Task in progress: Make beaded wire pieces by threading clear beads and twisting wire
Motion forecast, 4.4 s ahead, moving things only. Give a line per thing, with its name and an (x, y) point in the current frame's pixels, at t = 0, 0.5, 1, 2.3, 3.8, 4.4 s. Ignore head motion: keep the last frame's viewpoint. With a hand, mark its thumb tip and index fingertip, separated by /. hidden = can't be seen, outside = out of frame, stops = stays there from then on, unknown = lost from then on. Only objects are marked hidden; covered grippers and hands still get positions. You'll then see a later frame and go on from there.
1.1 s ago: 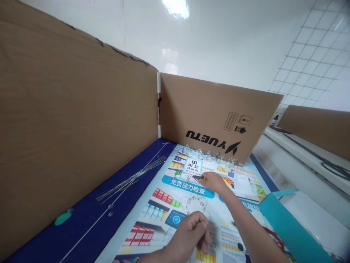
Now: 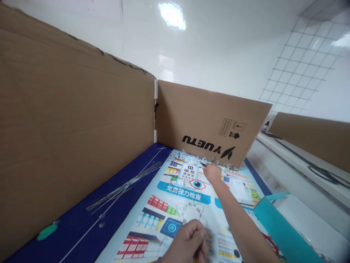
small black pliers: (204, 165) (200, 165) (205, 179) (205, 211) (202, 231) (200, 232)
wire loop with clear beads: (192, 212) (192, 212) (192, 212) (192, 212) (196, 219) (197, 219)
left hand: (207, 227)/(204, 237) (207, 228)/(203, 237) (209, 236)/(208, 247) (213, 254)/outside (190, 214)/(191, 218) (191, 214)/(191, 220)
right hand: (205, 169)/(209, 167) (199, 167)/(202, 168) (206, 183)/(210, 182) (209, 217)/(210, 213) (213, 236)/(206, 225) (211, 237)/(205, 226)

